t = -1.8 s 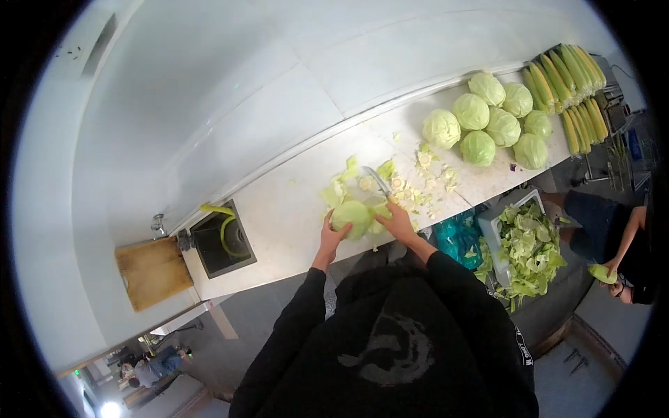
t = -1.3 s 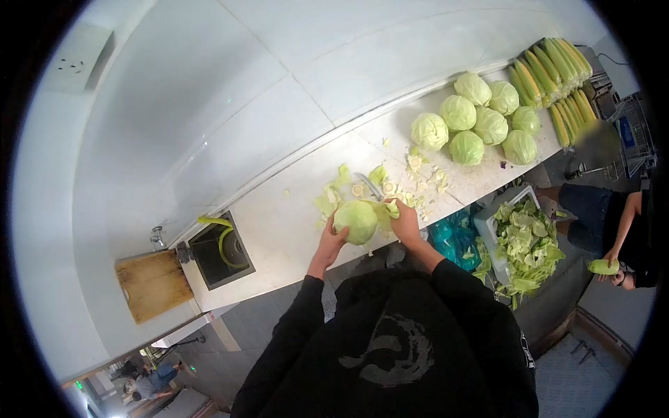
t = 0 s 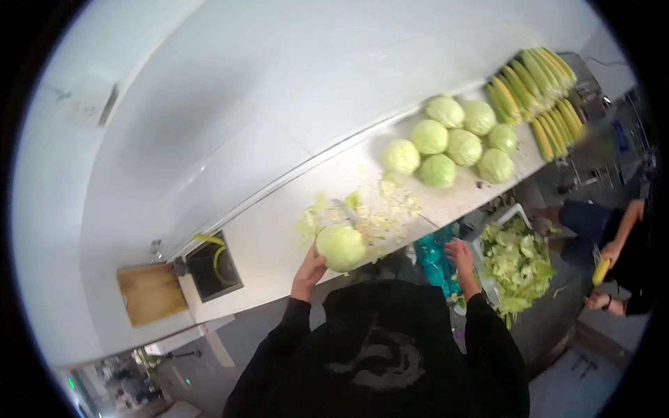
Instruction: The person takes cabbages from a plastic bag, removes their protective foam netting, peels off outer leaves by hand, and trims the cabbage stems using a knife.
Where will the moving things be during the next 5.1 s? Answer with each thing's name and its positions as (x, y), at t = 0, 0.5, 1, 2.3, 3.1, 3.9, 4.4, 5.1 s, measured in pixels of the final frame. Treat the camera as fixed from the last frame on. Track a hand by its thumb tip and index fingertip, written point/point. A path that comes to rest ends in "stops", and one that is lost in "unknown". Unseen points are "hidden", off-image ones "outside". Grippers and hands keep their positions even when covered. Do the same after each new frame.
pale green cabbage: (341, 248) (341, 239) (339, 230) (370, 237) (379, 238) (389, 236) (385, 234) (382, 229)
small torn cabbage leaf: hidden hidden hidden hidden hidden (399, 209) (411, 205) (413, 217)
left hand: (325, 257)/(329, 232) (323, 259)/(312, 218) (340, 250)/(327, 214) (385, 253)/(353, 218) (396, 253)/(361, 218) (400, 260)/(375, 217) (395, 258)/(373, 218) (393, 253)/(366, 213)
right hand: (459, 243)/(454, 240) (348, 250)/(355, 219) (354, 248)/(367, 218) (392, 253)/(402, 241) (402, 243)/(406, 236) (406, 213)/(410, 205) (410, 208)/(411, 199) (404, 225)/(412, 210)

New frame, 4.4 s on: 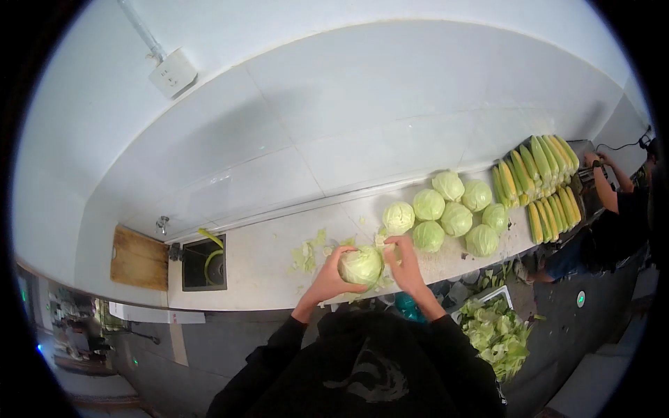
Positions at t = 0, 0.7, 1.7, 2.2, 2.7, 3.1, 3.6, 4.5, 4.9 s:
pale green cabbage: (362, 266) (360, 260) (365, 267) (375, 270) (389, 260) (389, 255) (373, 259) (376, 270) (373, 270)
small torn cabbage leaf: (388, 247) (387, 256) (393, 252) (430, 254) hidden hidden hidden hidden hidden
pale cabbage leaf: hidden hidden hidden hidden hidden hidden (398, 265) (411, 258) (404, 250)
left hand: (364, 288)/(356, 251) (364, 282)/(352, 246) (360, 288)/(357, 246) (364, 288)/(367, 245) (384, 269)/(376, 242) (387, 278)/(374, 243) (373, 277)/(358, 244) (364, 278)/(365, 248) (359, 281)/(362, 248)
right hand: (386, 249)/(390, 242) (378, 261)/(388, 251) (376, 268)/(383, 249) (424, 252)/(425, 250) (492, 305)/(501, 305) (394, 279)/(414, 272) (406, 267)/(411, 266) (405, 256)/(405, 248) (405, 250)/(409, 236)

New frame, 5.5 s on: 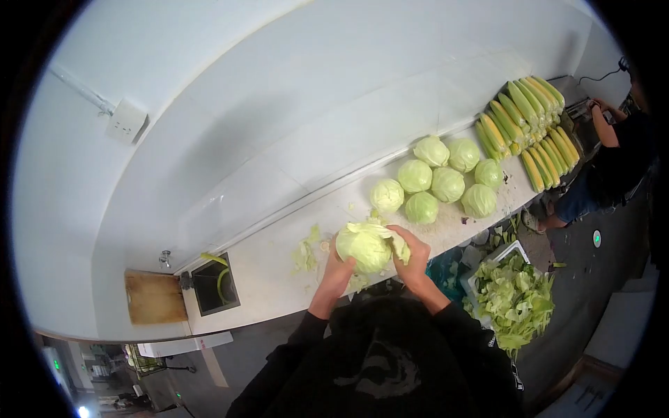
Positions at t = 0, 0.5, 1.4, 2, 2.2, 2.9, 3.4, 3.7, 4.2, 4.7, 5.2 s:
pale green cabbage: (364, 248) (337, 258) (319, 285) (313, 293) (332, 279) (358, 267) (357, 268) (357, 266) (357, 268) (343, 263) (342, 271)
knife with wooden handle: hidden hidden (338, 248) (327, 244) (343, 237) (373, 257) (372, 259) (369, 259) (369, 260) (375, 251) (357, 241)
pale cabbage leaf: (395, 241) (459, 245) hidden hidden hidden hidden hidden hidden hidden hidden hidden
left hand: (358, 255)/(351, 231) (348, 263)/(353, 240) (296, 275)/(319, 266) (299, 287)/(306, 283) (321, 270)/(325, 269) (353, 260)/(347, 257) (356, 261)/(345, 257) (360, 262)/(345, 257) (360, 264)/(345, 259) (339, 260)/(336, 253) (328, 263)/(329, 254)
right hand: (393, 239)/(394, 225) (459, 248)/(458, 246) (388, 268)/(390, 265) (352, 263)/(358, 255) (367, 263)/(375, 255) (381, 284)/(385, 280) (378, 284)/(383, 285) (376, 284)/(381, 287) (378, 282)/(382, 285) (372, 277)/(375, 276) (361, 270)/(354, 258)

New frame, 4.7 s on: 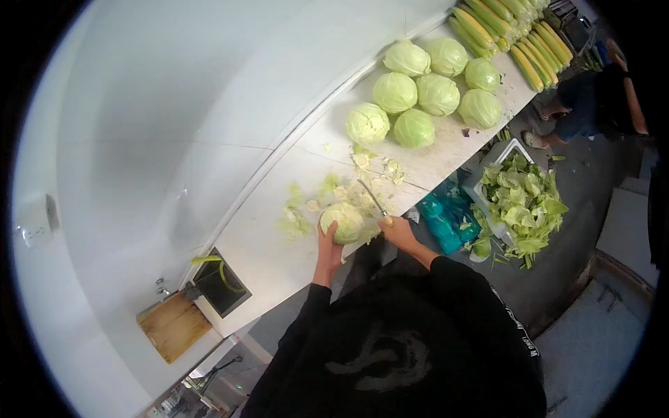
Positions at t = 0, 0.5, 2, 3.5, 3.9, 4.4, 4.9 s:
pale green cabbage: (342, 223) (345, 238) (351, 226) (357, 221) stops
knife with wooden handle: (376, 203) (354, 209) (364, 202) (382, 216) (376, 219) (375, 220) (385, 212)
left hand: (336, 222)/(329, 212) (326, 235)/(323, 220) (363, 238)/(335, 210) (357, 217)/(340, 213) stops
right hand: (378, 226)/(381, 222) (366, 230)/(354, 216) (369, 223)/(375, 212) (383, 229)/(389, 223) (380, 234)/(388, 229) (380, 237)/(389, 233) (382, 226)/(390, 223)

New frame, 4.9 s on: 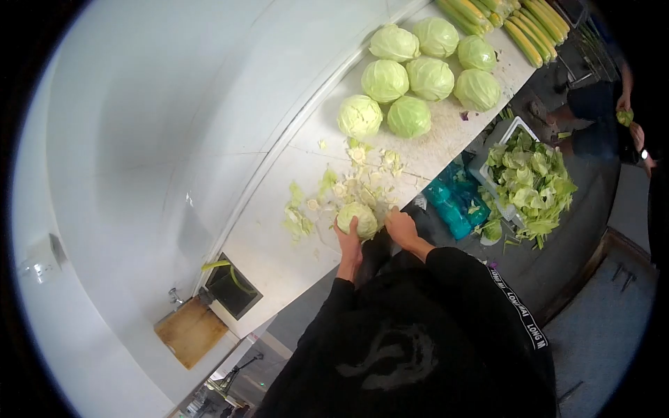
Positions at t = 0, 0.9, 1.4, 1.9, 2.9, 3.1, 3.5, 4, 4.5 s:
pale green cabbage: (358, 220) (325, 252) (334, 252) (335, 238) (342, 235) (338, 237) (311, 252) (301, 293) (289, 314)
knife with wooden handle: (384, 208) (361, 227) (348, 222) (346, 197) (365, 216) (363, 215) (385, 191) (342, 214) (269, 235)
left hand: (355, 218)/(341, 214) (302, 254)/(321, 232) (302, 243)/(331, 232) (311, 236)/(334, 222) (314, 234)/(342, 219) (308, 240)/(337, 222) (279, 260)/(310, 236) (283, 300)/(297, 283) (273, 321)/(286, 304)
right hand: (385, 220)/(393, 216) (377, 237)/(385, 228) (344, 246)/(342, 226) (358, 231)/(362, 222) (383, 227)/(390, 218) (387, 220)/(394, 212) (398, 211)/(409, 205) (354, 227)/(358, 218) (273, 247)/(278, 239)

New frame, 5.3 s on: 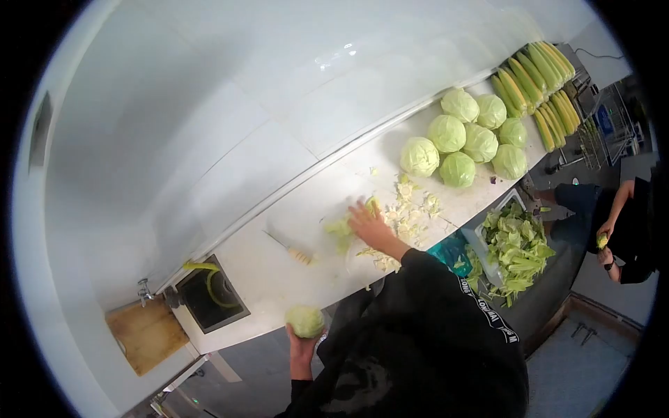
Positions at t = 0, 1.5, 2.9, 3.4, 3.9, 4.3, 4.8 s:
pale green cabbage: (304, 321) (346, 312) (377, 286) (355, 309) (354, 294) (366, 280) (375, 286)
pile of cabbage scraps: (355, 222) (400, 231) hidden hidden hidden hidden hidden
left hand: (288, 323)/(302, 313) (329, 312)/(343, 303) (360, 284)/(371, 274) (337, 312)/(348, 300) (334, 294)/(349, 283) (349, 277)/(362, 269) (359, 284)/(369, 271)
right hand: (356, 235)/(348, 222) (400, 243)/(399, 236) (487, 241)/(492, 227) (428, 247)/(439, 228) (421, 250)/(421, 239) (447, 248)/(449, 238) (523, 263)/(527, 263)

